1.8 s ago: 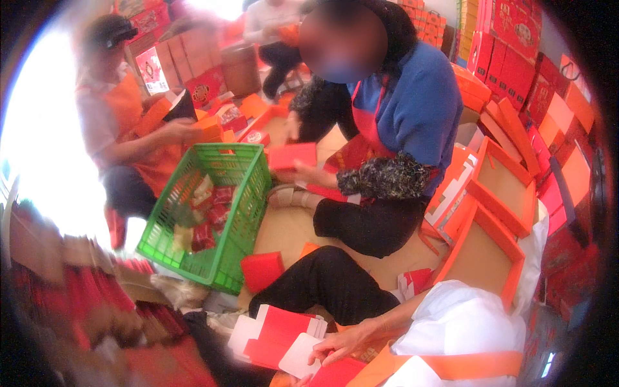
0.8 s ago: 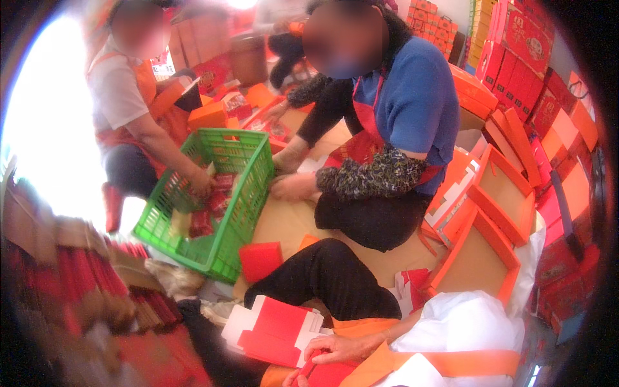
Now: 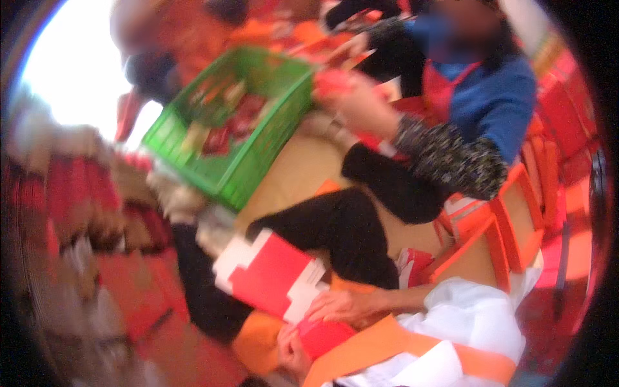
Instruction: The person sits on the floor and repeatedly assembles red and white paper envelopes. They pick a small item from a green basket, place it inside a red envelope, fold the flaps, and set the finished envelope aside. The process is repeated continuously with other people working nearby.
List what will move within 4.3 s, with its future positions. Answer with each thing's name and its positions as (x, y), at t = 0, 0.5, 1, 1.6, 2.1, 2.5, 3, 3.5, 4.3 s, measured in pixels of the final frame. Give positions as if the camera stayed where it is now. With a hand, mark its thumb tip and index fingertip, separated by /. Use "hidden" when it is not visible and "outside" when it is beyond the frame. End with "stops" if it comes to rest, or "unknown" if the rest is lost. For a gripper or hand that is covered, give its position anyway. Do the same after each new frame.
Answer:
red paper box: (324, 337) (307, 247) (289, 177) stops
red paper box: (270, 275) (270, 275) (267, 275) (252, 283) (263, 280) (261, 290) (264, 300) (289, 308) (303, 323)
left hand: (297, 334)/(294, 328) (271, 316)/(250, 310) (265, 297)/(250, 297) (265, 317)/(274, 322) (280, 314)/(290, 326) (288, 306)/(281, 306) (276, 301)/(273, 297) (294, 330)/(276, 322) (284, 330)/(276, 328)
right hand: (324, 322)/(313, 321) (314, 219)/(302, 214) (316, 149)/(312, 140) (299, 279)/(290, 282) (307, 276)/(300, 273) (295, 297)/(287, 298) (288, 318)/(279, 311) (310, 295)/(292, 278) (299, 297)/(292, 275)

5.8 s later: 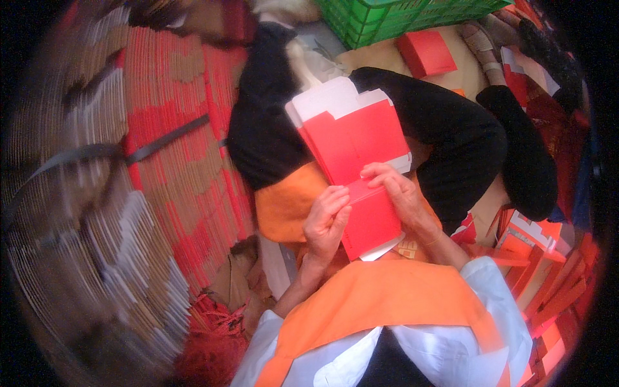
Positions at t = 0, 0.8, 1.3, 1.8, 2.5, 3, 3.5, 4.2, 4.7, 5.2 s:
red paper box: (368, 218) (363, 224) (359, 206) (322, 151) (315, 134) (314, 127) (328, 137) (351, 167) (369, 230) (367, 235)
small gold packet: hidden hidden hidden hidden outside (411, 88) (394, 134) hidden hidden hidden
left hand: (344, 207)/(346, 197) (358, 218)/(347, 201) (337, 198)/(323, 165) (264, 174)/(266, 162) (270, 161)/(261, 154) (275, 162)/(258, 148) (287, 162)/(272, 145) (328, 197)/(311, 176) (343, 211)/(357, 211) (346, 220)/(321, 205)
right hand: (382, 181)/(372, 189) (371, 208)/(370, 203) (405, 131)/(394, 116) outside outside (433, 43)/(421, 47) (380, 80)/(374, 83) (383, 164)/(375, 152) (389, 211)/(388, 210) (391, 214)/(396, 200)

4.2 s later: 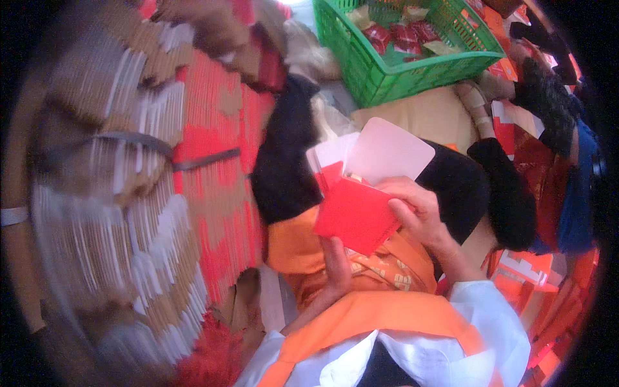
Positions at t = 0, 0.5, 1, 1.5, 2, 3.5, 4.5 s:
red paper box: (360, 208) (370, 264) (369, 267) (369, 266) (368, 265) (401, 194) (436, 128)
left hand: (336, 234)/(322, 215) (348, 247)/(360, 248) (350, 255)/(330, 240) (354, 255)/(350, 244) (350, 253)/(349, 244) (335, 201)/(331, 177) (378, 201)/(355, 168)
right hand: (388, 205)/(381, 194) (388, 249)/(387, 248) (390, 251)/(395, 238) (388, 250)/(384, 239) (390, 244)/(377, 242) (439, 185)/(429, 172) (477, 129)/(466, 117)

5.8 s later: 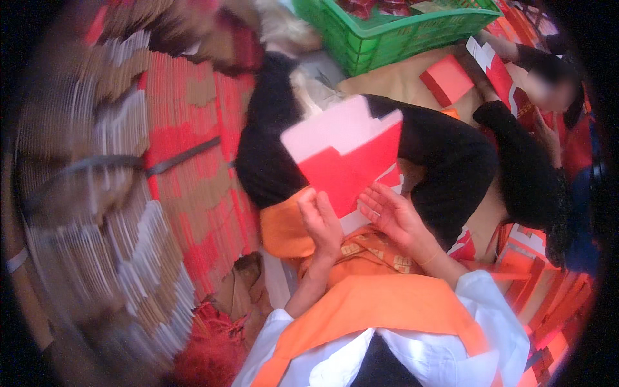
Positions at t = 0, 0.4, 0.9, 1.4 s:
red paper box: (345, 158) (354, 161) (341, 169) (348, 195)
left hand: (320, 193)/(317, 191) (331, 188)/(331, 186) (351, 196)/(344, 184) (348, 232)/(334, 214)
right hand: (383, 185)/(371, 185) (390, 185)/(380, 173) (356, 218)/(349, 212) (389, 201)/(394, 159)

